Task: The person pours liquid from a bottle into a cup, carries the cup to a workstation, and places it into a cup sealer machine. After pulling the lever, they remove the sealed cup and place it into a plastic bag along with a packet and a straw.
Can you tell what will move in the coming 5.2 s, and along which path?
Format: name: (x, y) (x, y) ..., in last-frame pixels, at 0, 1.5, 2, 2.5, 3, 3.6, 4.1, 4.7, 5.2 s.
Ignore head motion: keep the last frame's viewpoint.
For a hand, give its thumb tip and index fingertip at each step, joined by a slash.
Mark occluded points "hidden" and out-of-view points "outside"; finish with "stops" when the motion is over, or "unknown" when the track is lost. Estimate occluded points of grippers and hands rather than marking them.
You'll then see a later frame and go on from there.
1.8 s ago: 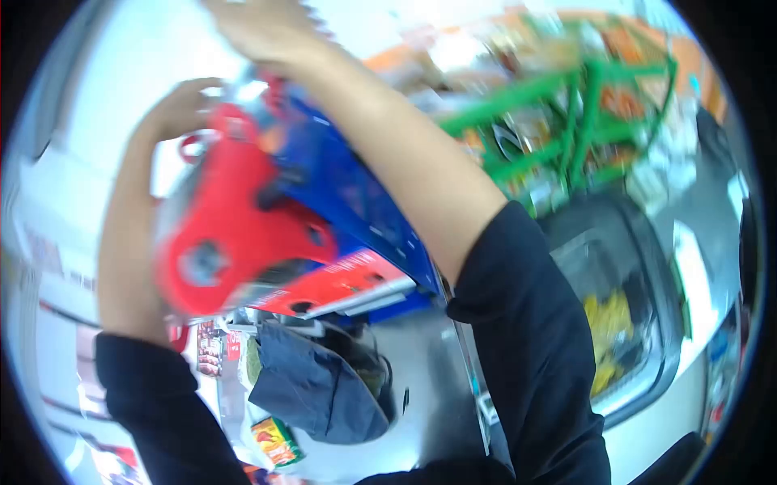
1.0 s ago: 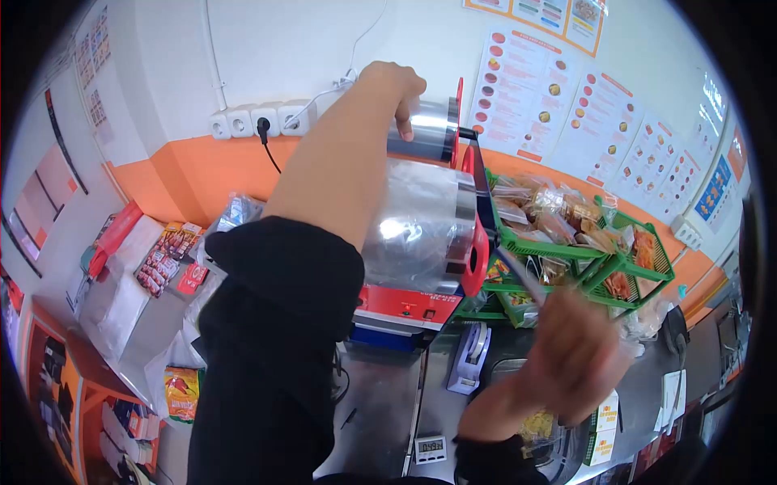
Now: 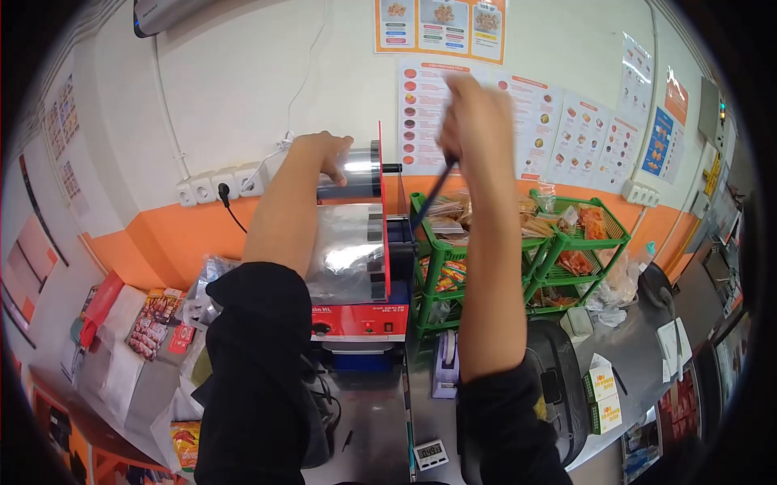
metal sealer lever with black grip: (437, 188) (431, 328) (437, 314) (435, 311) (433, 299) (430, 285) (423, 144) stops
sliding metal cup tray: (358, 347) (358, 347) (358, 347) (358, 347) (358, 347) (358, 347) (358, 347) (359, 384) (365, 397)
clear plastic cup of green liquid: hidden hidden hidden hidden hidden hidden hidden (358, 358) (367, 372)
small film roll with red flanges: (350, 172) (350, 173) (350, 173) (353, 170) (337, 161) (364, 166) (358, 162) (363, 165) (365, 169)
left hand: (337, 189)/(348, 144) (335, 189)/(347, 143) (336, 188)/(347, 144) (333, 191)/(351, 144) (337, 171)/(347, 130) (342, 182)/(356, 137) stops
right hand: (445, 77)/(455, 105) (437, 412)/(442, 415) (459, 383)/(456, 392) (442, 377)/(446, 383) (490, 186)/(481, 229) (461, 341)/(468, 357) (403, 372)/(399, 369) (376, 413)/(380, 403) (385, 428)/(389, 419)

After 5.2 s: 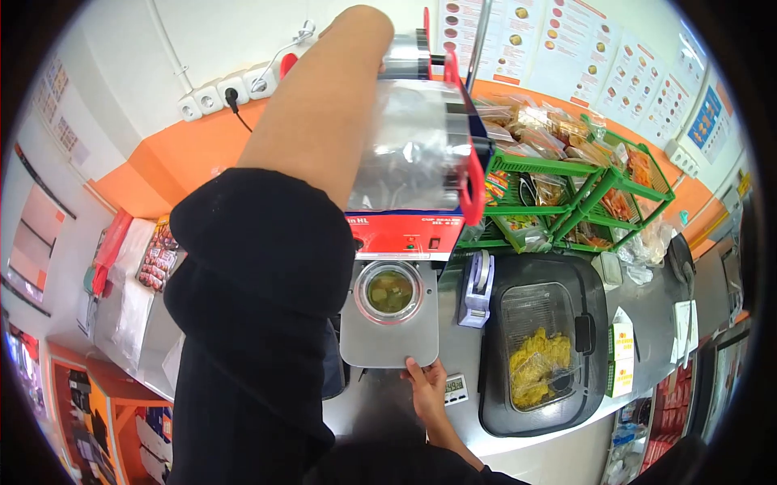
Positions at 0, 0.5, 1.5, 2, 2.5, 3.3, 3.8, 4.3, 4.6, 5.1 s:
sliding metal cup tray: (388, 321) (386, 320) (386, 320) (386, 320) (386, 313) (388, 282) (388, 263) stops
clear plastic cup of green liquid: (390, 291) (392, 286) (405, 293) (405, 295) (398, 293) (392, 263) hidden hidden hidden hidden
small film roll with red flanges: (403, 56) (381, 55) (381, 55) (381, 55) (381, 55) (381, 55) (381, 55) (381, 55) (381, 55) (391, 61)

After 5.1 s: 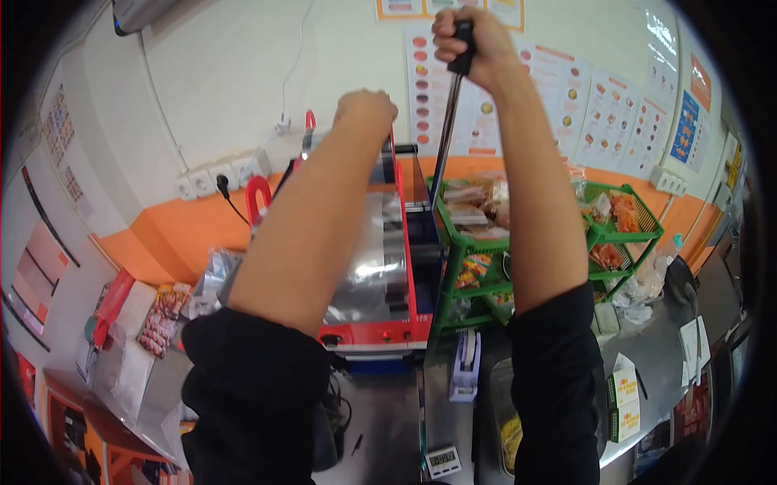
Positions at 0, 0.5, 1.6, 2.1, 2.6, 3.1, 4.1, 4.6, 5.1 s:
metal sealer lever with black grip: (448, 121) (471, 325) (462, 344) (462, 343) (462, 339) (461, 337) (486, 292) (471, 153) (477, 363)
left hand: (364, 135)/(372, 123) (366, 124)/(369, 116) (498, 447)/(500, 417) (491, 448)/(494, 421) (490, 448)/(493, 421) (489, 451)/(490, 423) (359, 417)/(354, 410) (364, 425)/(364, 423) (358, 424)/(357, 423)
right hand: (449, 11)/(443, 22) (531, 419)/(502, 429) (488, 445)/(466, 438) (483, 440)/(465, 434) (480, 440)/(464, 433) (481, 443)/(466, 438) (570, 326)/(537, 379) (493, 34)/(498, 54) (487, 444)/(473, 446)

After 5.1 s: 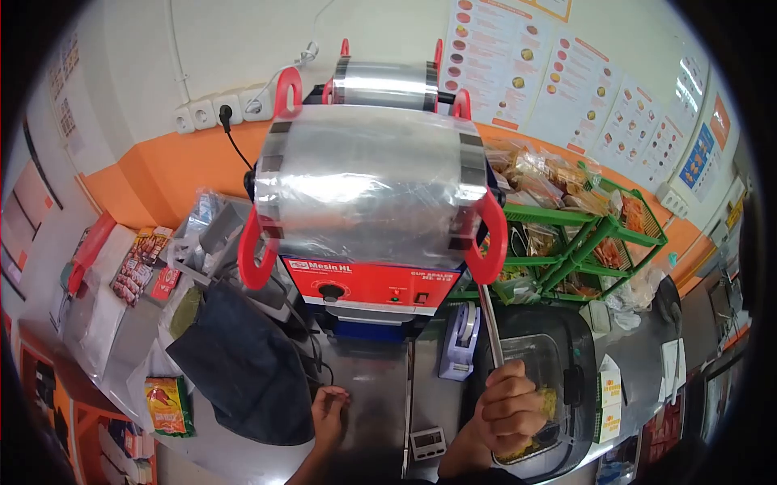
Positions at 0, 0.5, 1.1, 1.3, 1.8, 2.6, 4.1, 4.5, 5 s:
metal sealer lever with black grip: (493, 333) (504, 301) (494, 55) stops
sliding metal cup tray: (369, 316) (369, 316) (370, 312) (369, 314) (366, 352) (367, 372) (358, 372) stops
clear plastic cup of green liquid: hidden hidden hidden hidden (373, 309) (376, 337) (368, 341) stops
left hand: (343, 394)/(342, 393) (352, 328)/(352, 322) (353, 317)/(352, 312) (355, 321)/(354, 314) (349, 391)/(346, 374) (349, 419)/(343, 399) (352, 362)/(357, 352) (351, 344)/(353, 331) (339, 326)/(334, 319)
right hand: (523, 422)/(497, 426) (560, 400)/(539, 414) (627, 43)/(621, 38) (619, 374)/(619, 313) (467, 419)/(462, 412) (417, 356)/(418, 343) (399, 343)/(387, 320) (369, 354)/(366, 319) (337, 366)/(334, 330)

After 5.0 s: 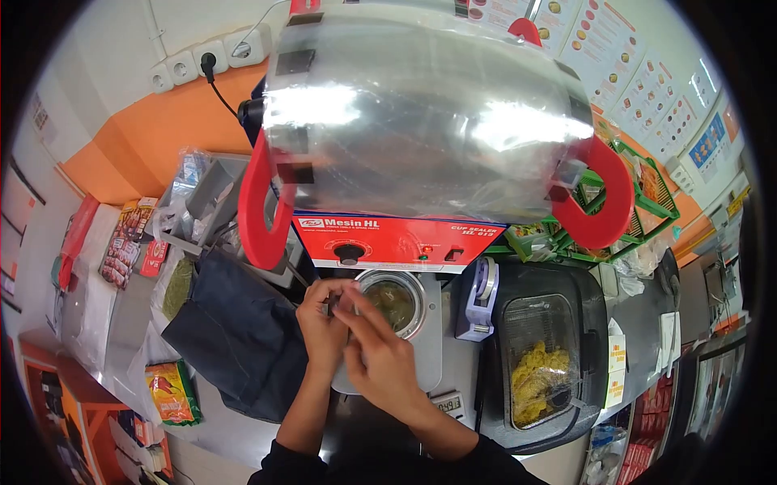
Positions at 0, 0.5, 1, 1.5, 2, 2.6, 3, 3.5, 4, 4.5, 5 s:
clear plastic cup of green liquid: (391, 304) (391, 304) (391, 304) (385, 304) (399, 310) (323, 444) (256, 480) outside outside (215, 430) (211, 426)
left hand: (354, 292)/(349, 285) (270, 353)/(268, 356) (352, 410)/(343, 393) (336, 345)/(361, 331) (315, 320)/(353, 304) (268, 424)/(312, 423) outside/(222, 470) outside/(184, 476) outside/(172, 477) (202, 448)/(187, 421) (139, 409)/(153, 411)
right hand: (358, 342)/(353, 300) (394, 322)/(392, 293) (390, 337)/(386, 309) (393, 339)/(386, 316) (373, 343)/(434, 282) outside/(332, 478) outside/(248, 480) outside outside/(207, 480) (175, 255)/(178, 249) (187, 212)/(203, 209)

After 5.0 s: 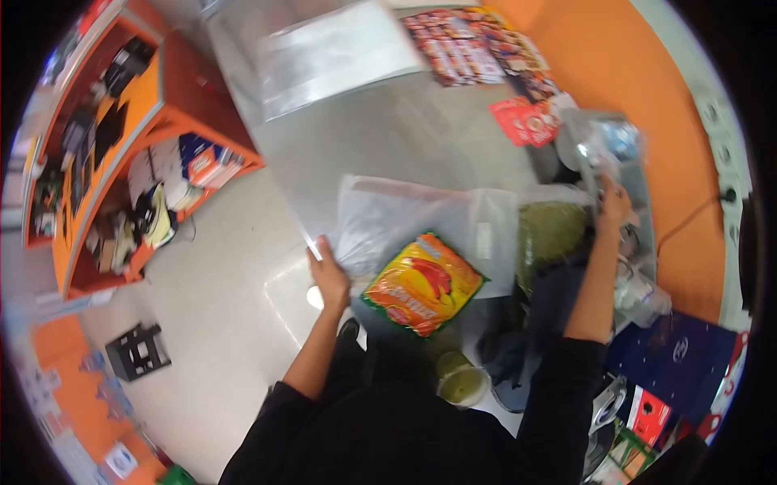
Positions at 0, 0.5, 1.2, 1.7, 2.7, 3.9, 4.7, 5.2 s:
pack of plastic bags with blue label: (611, 143) (611, 148) (612, 143) (638, 150) (626, 165) (604, 149) (624, 152) (635, 143)
single clear plastic bag: hidden hidden hidden hidden hidden hidden (584, 125) (605, 164)
left hand: (320, 237)/(323, 240) (319, 240)/(322, 242) (317, 241)/(307, 241) (536, 184)/(546, 167) (589, 222)/(593, 212) (579, 186)/(588, 177) (567, 104)/(566, 103) (608, 126)/(611, 113)
right hand: (606, 172)/(607, 183) (619, 166)/(625, 167) (618, 158)/(635, 157) (652, 169)/(652, 166) (625, 221)/(636, 208) (610, 161)/(621, 157) (657, 173)/(655, 167) (649, 166)/(661, 160)

